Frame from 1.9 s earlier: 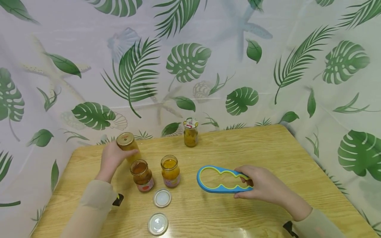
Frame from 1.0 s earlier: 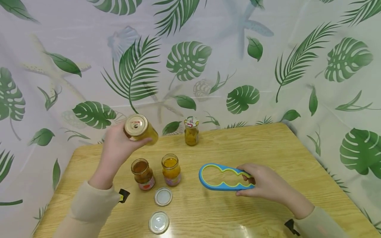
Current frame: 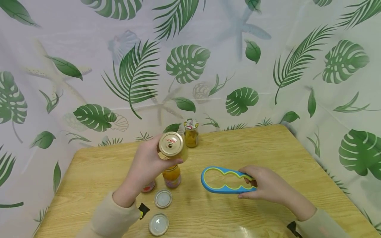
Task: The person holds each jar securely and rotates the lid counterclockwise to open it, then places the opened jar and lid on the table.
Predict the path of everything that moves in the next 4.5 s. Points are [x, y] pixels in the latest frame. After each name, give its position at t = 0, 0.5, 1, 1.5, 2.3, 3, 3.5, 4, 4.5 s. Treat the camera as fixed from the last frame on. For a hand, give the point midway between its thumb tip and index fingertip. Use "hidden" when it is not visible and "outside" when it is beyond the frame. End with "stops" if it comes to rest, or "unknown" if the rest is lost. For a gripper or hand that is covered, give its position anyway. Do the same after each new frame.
tall glass jar of yellow fruit: [176, 151] [180, 159] [189, 168] [194, 177] [197, 187] [197, 190] [197, 188] [197, 188] [198, 181]
gold metal jar lid: [171, 144] [181, 153] [191, 162] [196, 171] [199, 180] [197, 179] [197, 177] [197, 175] [198, 168]
left hand: [187, 148] [195, 156] [203, 164] [206, 171] [208, 179] [206, 181] [206, 179] [206, 178] [206, 170]

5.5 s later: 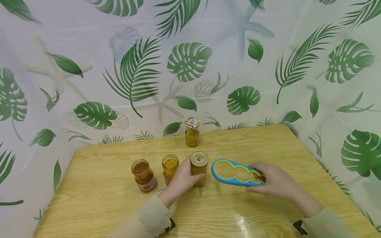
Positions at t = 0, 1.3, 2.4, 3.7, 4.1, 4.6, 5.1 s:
blue and green jar opener: [238, 173] [223, 157] [212, 159] [199, 156] stops
right hand: [248, 176] [235, 161] [225, 161] [212, 159] stops

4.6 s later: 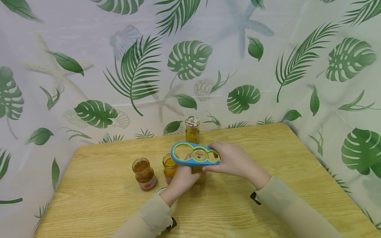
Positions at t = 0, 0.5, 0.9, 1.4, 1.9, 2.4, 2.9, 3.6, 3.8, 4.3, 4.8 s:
gold metal jar lid: [199, 156] [199, 156] [199, 155] [200, 156] [199, 154] [199, 154] [204, 150] [205, 150] [206, 149] [209, 148] [212, 151]
blue and green jar opener: [196, 155] [196, 154] [197, 154] [197, 155] [196, 154] [197, 154] [201, 150] [204, 149] [205, 148] [207, 148] [210, 150]
right hand: [210, 157] [210, 157] [210, 156] [210, 154] [210, 153] [210, 153] [214, 149] [216, 149] [217, 148] [219, 147] [221, 150]

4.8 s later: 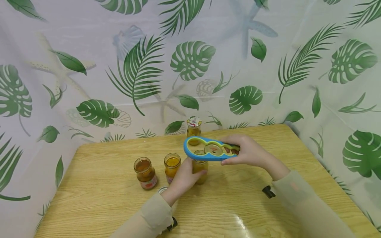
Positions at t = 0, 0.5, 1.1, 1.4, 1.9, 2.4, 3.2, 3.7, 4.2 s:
gold metal jar lid: [213, 151] [216, 159] [219, 175] [220, 186] [219, 201] [213, 211] [207, 212] [205, 208] [200, 206]
blue and green jar opener: [211, 149] [213, 158] [216, 177] [217, 187] [216, 204] [215, 208] [212, 213] [211, 210] [206, 209]
right hand: [222, 150] [225, 157] [228, 172] [229, 182] [230, 198] [227, 203] [226, 211] [226, 208] [220, 207]

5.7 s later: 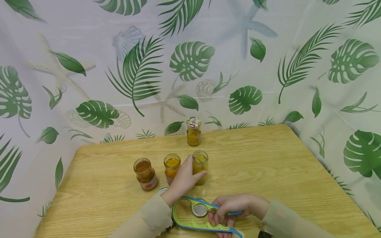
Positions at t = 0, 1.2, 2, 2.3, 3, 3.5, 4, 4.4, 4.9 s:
blue and green jar opener: [206, 216] [215, 208] [230, 197] [232, 195] [233, 189] [237, 188] [240, 184] [242, 181] [243, 181]
right hand: [220, 214] [225, 197] [238, 190] [238, 191] [245, 190] [251, 190] [253, 187] stops

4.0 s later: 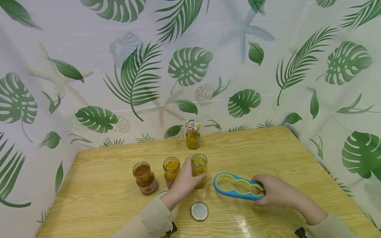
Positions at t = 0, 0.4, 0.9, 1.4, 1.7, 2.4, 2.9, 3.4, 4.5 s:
small jar with patterned lid: [192, 135] [192, 135] [192, 135] [192, 135] [192, 135] [194, 136] [194, 136] [195, 137] [213, 147]
left hand: [206, 161] [206, 161] [206, 157] [208, 141] [205, 127] [199, 129] [200, 136] [199, 133] [216, 149]

